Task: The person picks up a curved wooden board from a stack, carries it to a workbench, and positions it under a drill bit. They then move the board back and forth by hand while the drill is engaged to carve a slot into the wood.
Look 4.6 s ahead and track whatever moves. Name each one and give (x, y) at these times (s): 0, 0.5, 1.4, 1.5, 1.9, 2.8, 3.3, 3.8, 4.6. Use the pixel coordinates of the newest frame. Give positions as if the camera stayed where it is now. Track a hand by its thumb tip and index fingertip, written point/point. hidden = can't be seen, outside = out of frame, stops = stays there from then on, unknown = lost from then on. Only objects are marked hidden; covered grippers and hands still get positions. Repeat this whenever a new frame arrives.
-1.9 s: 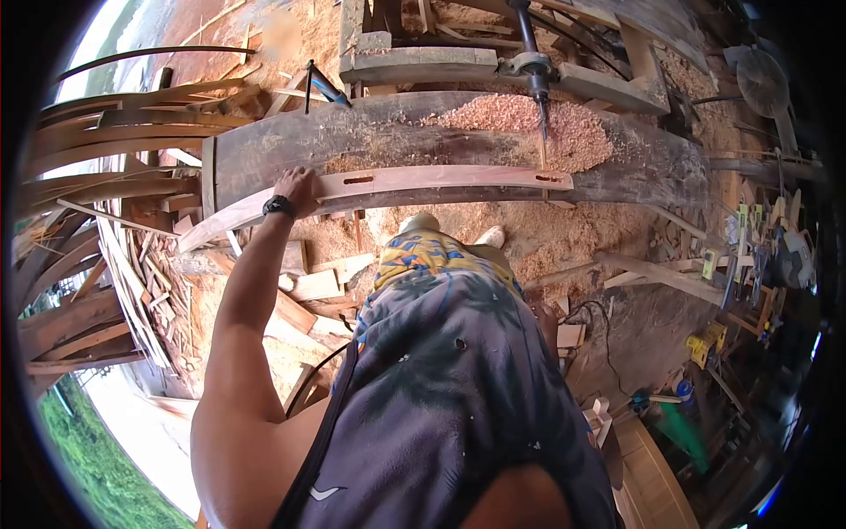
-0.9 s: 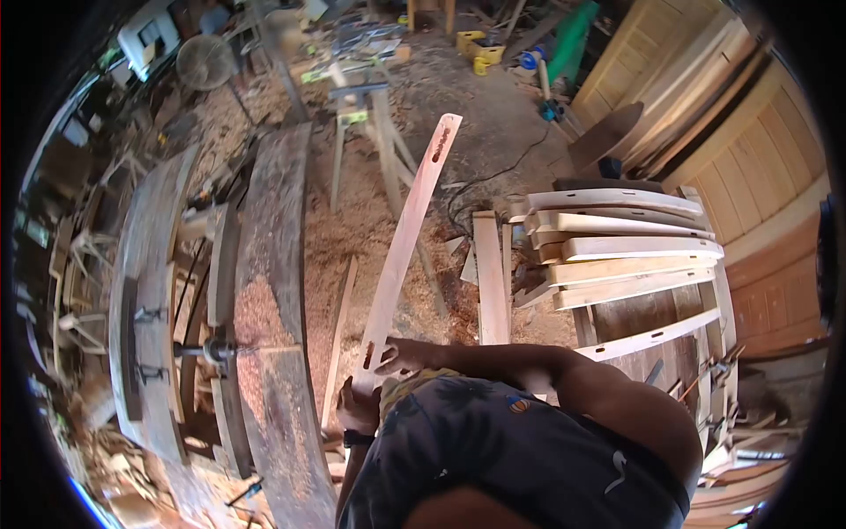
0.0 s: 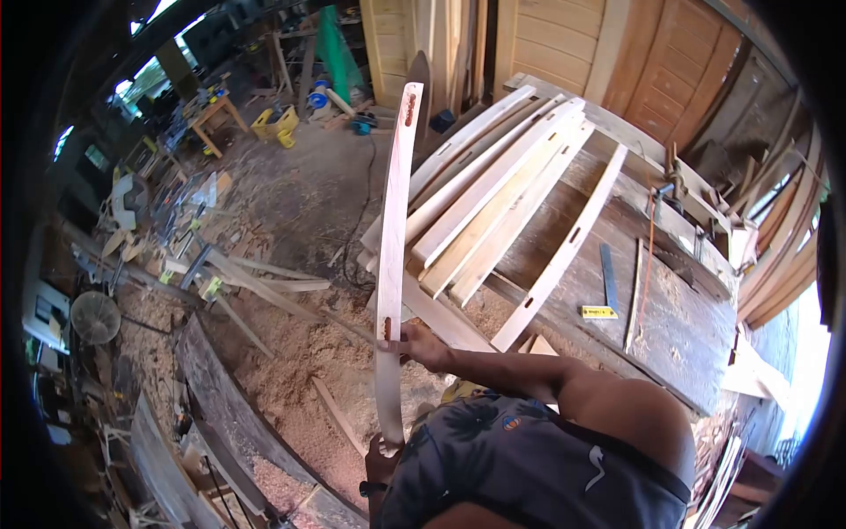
curved pinkish board with slots: (391, 264) (471, 297) (466, 376) (469, 362) (497, 306) (541, 240) (547, 235) (553, 239) (550, 244)
right hand: (380, 343)/(379, 341) (437, 346)/(432, 348) (500, 327)/(487, 328) (501, 311)/(487, 312) (536, 266)/(505, 280) (581, 320)/(567, 323) (601, 333)/(587, 332) (596, 357)/(588, 363) (564, 446)/(557, 450)

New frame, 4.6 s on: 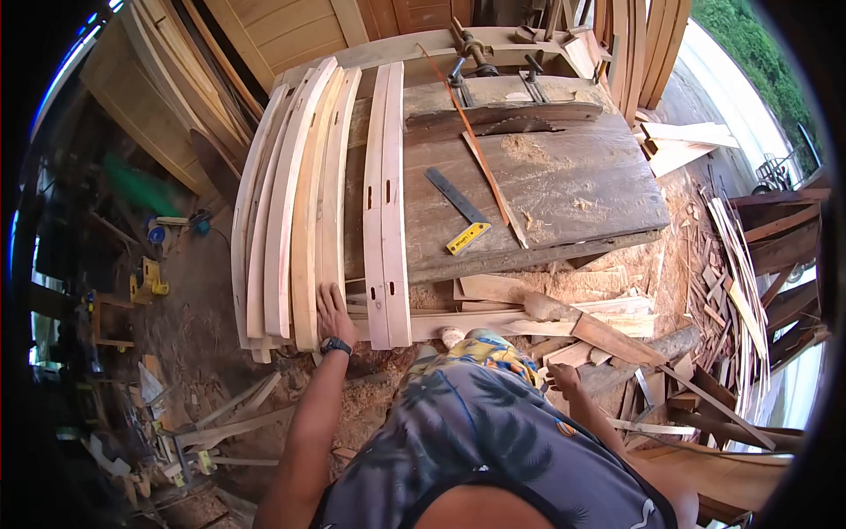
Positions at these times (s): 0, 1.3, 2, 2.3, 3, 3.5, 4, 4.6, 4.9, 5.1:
curved pale wooden board: (332, 201) (331, 257) (337, 274) (354, 325) (390, 396) (368, 366) (348, 431) (378, 496) (358, 509) (349, 517)
left hand: (343, 315)/(332, 280) (398, 408)/(377, 385) (381, 441)/(358, 416) (377, 464)/(360, 445) (367, 513)/(365, 508) (412, 525)/(410, 519) outside (538, 522)/(535, 506) outside outside
right hand: (547, 359)/(546, 365) (537, 421)/(536, 428) (537, 411)/(537, 417) (477, 360)/(480, 353) (326, 319)/(326, 325) (314, 389)/(303, 386) (332, 487)/(326, 488) outside/(376, 526) outside outside

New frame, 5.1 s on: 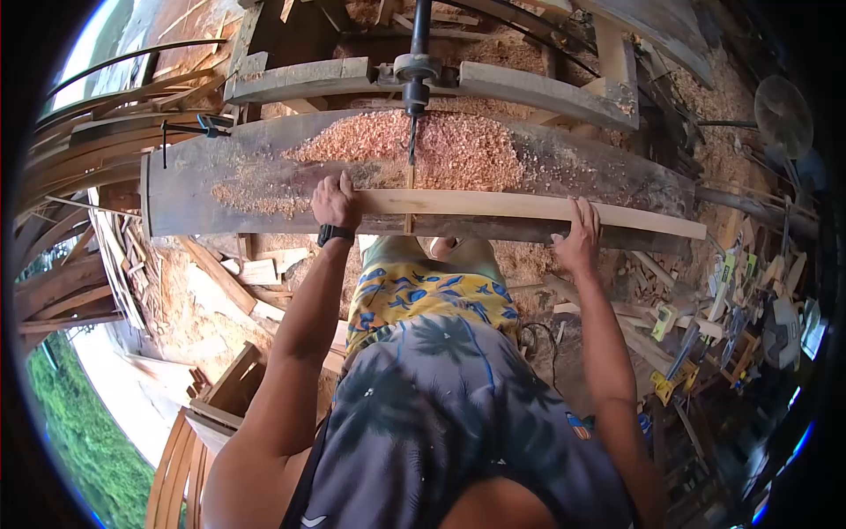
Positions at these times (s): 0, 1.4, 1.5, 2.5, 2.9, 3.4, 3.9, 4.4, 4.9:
curved pale wooden board: (509, 205) (488, 182) (488, 183) (489, 181) (486, 178) (483, 173) (484, 187) (485, 183) (486, 178)
left hand: (345, 173)/(339, 181) (369, 151)/(369, 159) (369, 153)/(369, 160) (370, 147)/(370, 155) (369, 141)/(368, 150) (368, 132)/(364, 138) (360, 160)/(357, 163) (363, 156)/(364, 159) (363, 156)/(364, 152)
right hand: (557, 228)/(572, 196) (563, 209)/(570, 184) (563, 209)/(570, 184) (559, 211)/(567, 187) (561, 208)/(567, 186) (553, 202)/(561, 179) (558, 211)/(562, 187) (562, 208)/(565, 183) (562, 203)/(567, 180)

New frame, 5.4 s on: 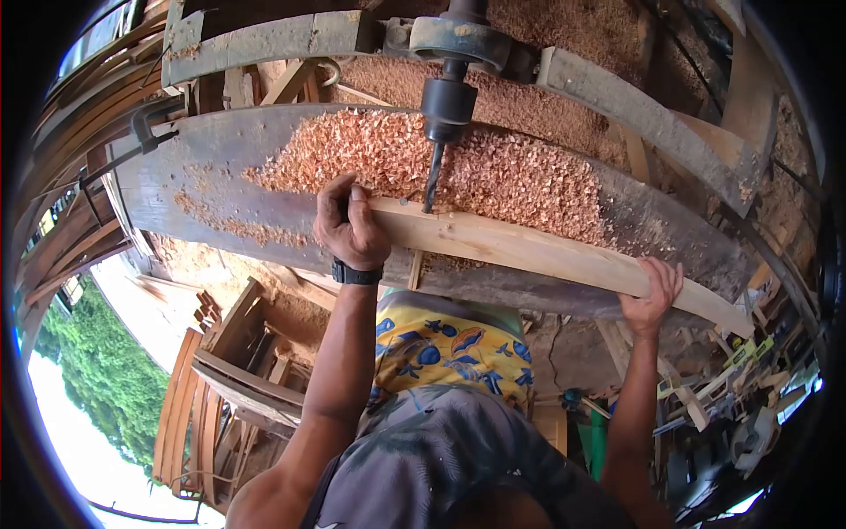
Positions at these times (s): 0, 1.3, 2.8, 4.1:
left hand: (352, 186)/(353, 171) (353, 207)/(357, 194) (355, 185)/(351, 163) (361, 205)/(362, 187)

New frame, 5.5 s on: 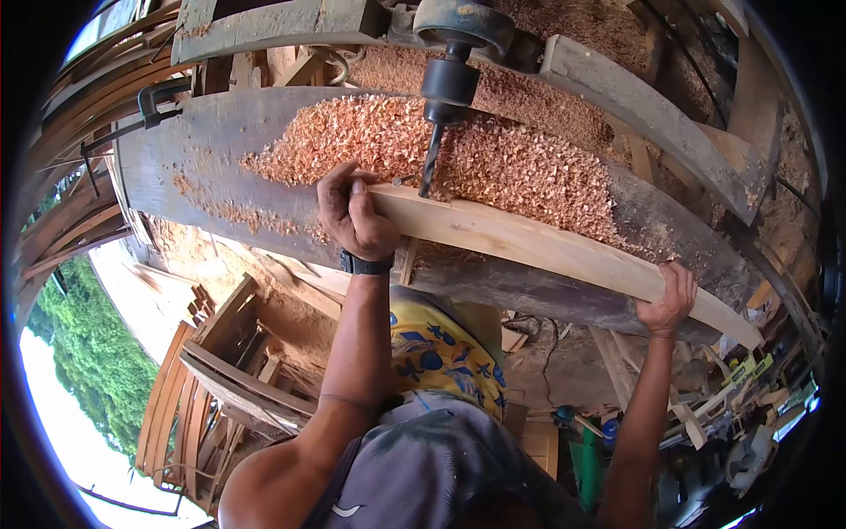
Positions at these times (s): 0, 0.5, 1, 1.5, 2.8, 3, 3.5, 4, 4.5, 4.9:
left hand: (352, 183)/(350, 155) (356, 164)/(353, 136) (353, 208)/(358, 183) (359, 198)/(363, 173) (355, 162)/(351, 135) (365, 173)/(373, 175) (371, 198)/(378, 206) (377, 196)/(382, 203) (369, 191)/(363, 164) (370, 177)/(363, 148)
right hand: (637, 283)/(662, 260) (634, 286)/(660, 265) (646, 277)/(669, 250) (646, 281)/(667, 250) (638, 284)/(663, 260) (642, 284)/(664, 259) (651, 275)/(672, 247) (652, 276)/(672, 245) (646, 278)/(671, 248) (644, 281)/(670, 254)

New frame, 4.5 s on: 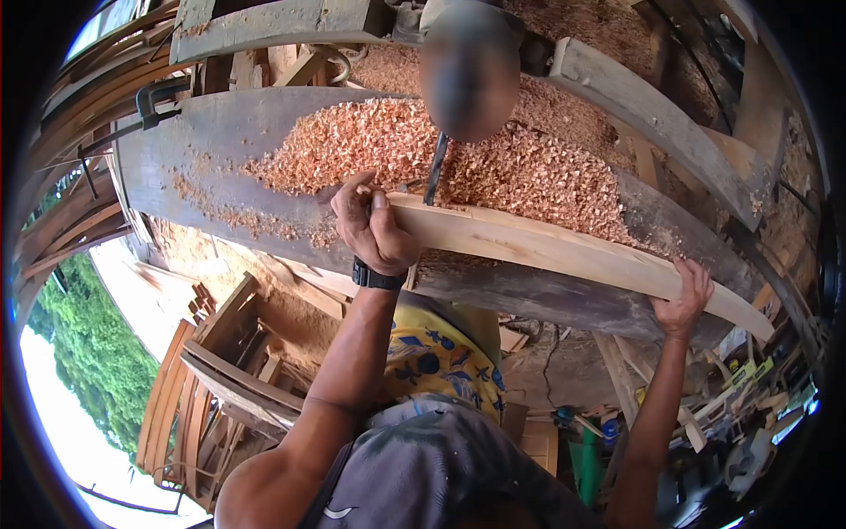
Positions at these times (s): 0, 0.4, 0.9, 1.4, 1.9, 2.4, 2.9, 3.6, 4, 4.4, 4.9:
left hand: (372, 195)/(367, 168) (375, 182)/(367, 151) (379, 194)/(380, 190) (384, 210)/(386, 208) (389, 207)/(391, 207) (382, 194)/(366, 162) (379, 180)/(360, 141) (374, 215)/(370, 185) (382, 214)/(375, 178) (387, 215)/(378, 175) (384, 211)/(377, 171)
right hand: (651, 284)/(676, 254) (648, 287)/(675, 260) (653, 285)/(677, 257) (661, 282)/(682, 245) (663, 282)/(683, 246) (657, 281)/(680, 250) (653, 287)/(678, 256) (667, 276)/(686, 235) stops

